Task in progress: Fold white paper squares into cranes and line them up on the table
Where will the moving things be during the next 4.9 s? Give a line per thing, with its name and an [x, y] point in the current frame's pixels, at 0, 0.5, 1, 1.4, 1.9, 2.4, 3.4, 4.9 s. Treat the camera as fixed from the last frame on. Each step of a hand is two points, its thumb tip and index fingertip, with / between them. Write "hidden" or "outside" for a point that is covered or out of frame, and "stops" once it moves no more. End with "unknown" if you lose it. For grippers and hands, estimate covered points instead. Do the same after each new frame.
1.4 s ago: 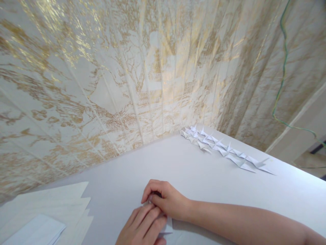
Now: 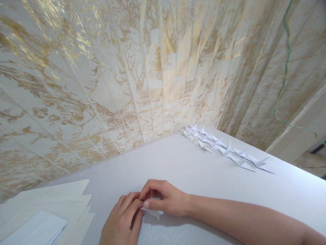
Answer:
partly folded white paper crane: [152, 212] [151, 205] [152, 204] [154, 203] [153, 203] [152, 202] [152, 209] [151, 212]
left hand: [142, 208]/[146, 205] [142, 206]/[144, 208] [143, 205]/[145, 206] [146, 206]/[148, 206] [146, 206]/[149, 209] [145, 207]/[149, 209] [145, 206]/[148, 210] [142, 208]/[147, 212]
right hand: [142, 210]/[141, 204] [144, 221]/[139, 202] [142, 211]/[139, 203] [143, 211]/[141, 204] [144, 211]/[141, 203] [147, 211]/[142, 204] [152, 201]/[142, 203] [149, 205]/[142, 205]

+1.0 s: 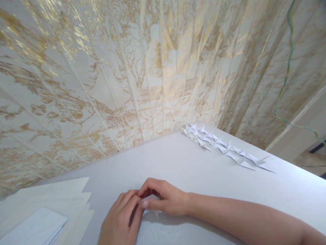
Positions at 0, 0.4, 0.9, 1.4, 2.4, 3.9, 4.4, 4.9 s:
partly folded white paper crane: [152, 201] [153, 201] [152, 201] [152, 200] [152, 207] [151, 209] [151, 210] [153, 207]
left hand: [143, 203]/[144, 204] [146, 204]/[147, 203] [145, 203]/[148, 206] [144, 204]/[148, 206] [145, 204]/[147, 208] [141, 206]/[147, 209] [141, 206]/[147, 209] [146, 210]/[149, 204]
right hand: [142, 208]/[139, 201] [143, 208]/[141, 201] [143, 209]/[141, 201] [146, 209]/[141, 202] [151, 199]/[142, 201] [149, 203]/[142, 202] [148, 202]/[142, 202] [153, 195]/[142, 194]

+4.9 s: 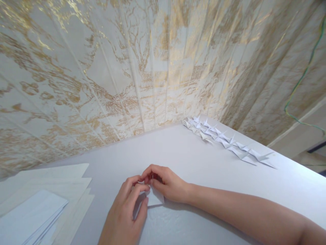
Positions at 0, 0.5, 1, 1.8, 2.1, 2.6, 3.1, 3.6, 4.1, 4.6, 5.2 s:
partly folded white paper crane: [152, 195] [151, 189] [147, 190] [146, 195] [144, 198] [144, 199] [142, 197] [140, 193] [138, 188] [143, 195] [144, 196]
left hand: [145, 197]/[149, 191] [149, 197]/[148, 204] [143, 189]/[142, 193] [143, 188]/[146, 193] [141, 188]/[142, 194] [144, 185]/[145, 194] [143, 185]/[142, 192] [131, 180]/[134, 175] [141, 189]/[138, 171] [146, 191]/[141, 172] [150, 191]/[151, 178]
right hand: [153, 183]/[142, 182] [154, 180]/[144, 173] [152, 186]/[145, 188] [153, 183]/[145, 184] [147, 191]/[145, 187] [146, 193]/[144, 188] [143, 191]/[145, 189] [144, 187]/[149, 188] [148, 192]/[142, 189] [149, 190]/[140, 194] [148, 189]/[141, 196]

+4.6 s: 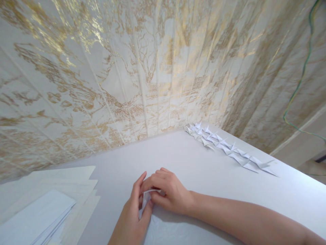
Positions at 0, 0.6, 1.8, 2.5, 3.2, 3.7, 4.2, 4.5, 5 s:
partly folded white paper crane: [147, 198] [148, 198] [149, 191] [150, 192] [150, 198] [149, 197] [150, 195] stops
left hand: [150, 194]/[145, 175] [153, 194]/[155, 182] [148, 189]/[148, 178] [148, 190]/[148, 187] [149, 190]/[150, 193] [154, 193]/[153, 185] [153, 196]/[152, 185] [152, 195]/[151, 184] [152, 193]/[150, 182]
right hand: [152, 193]/[144, 196] [152, 192]/[145, 198] [153, 188]/[144, 186] [153, 178]/[151, 178] [152, 187]/[147, 184] [152, 188]/[147, 186] [152, 185]/[148, 185] [152, 184]/[148, 183] [149, 186]/[147, 182]

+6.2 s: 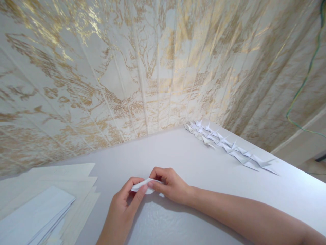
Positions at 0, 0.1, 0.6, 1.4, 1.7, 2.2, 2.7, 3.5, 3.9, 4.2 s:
partly folded white paper crane: [146, 185] [146, 186] [146, 186] [147, 196] [145, 192] [141, 185] [139, 184] [137, 179] [136, 182] [137, 182]
left hand: [147, 185]/[146, 186] [146, 184]/[146, 188] [145, 184]/[145, 189] [146, 186]/[143, 196] [142, 185]/[138, 199] [142, 184]/[139, 187] [142, 185]/[137, 196] [135, 178]/[134, 187] [137, 181]/[135, 187] [137, 180]/[136, 180]
right hand: [147, 184]/[152, 187] [148, 182]/[152, 187] [150, 178]/[154, 188] [147, 190]/[159, 196] [144, 196]/[156, 198] [145, 193]/[151, 203] [145, 190]/[150, 202] [149, 180]/[148, 191] [148, 183]/[148, 193] [148, 184]/[150, 196]

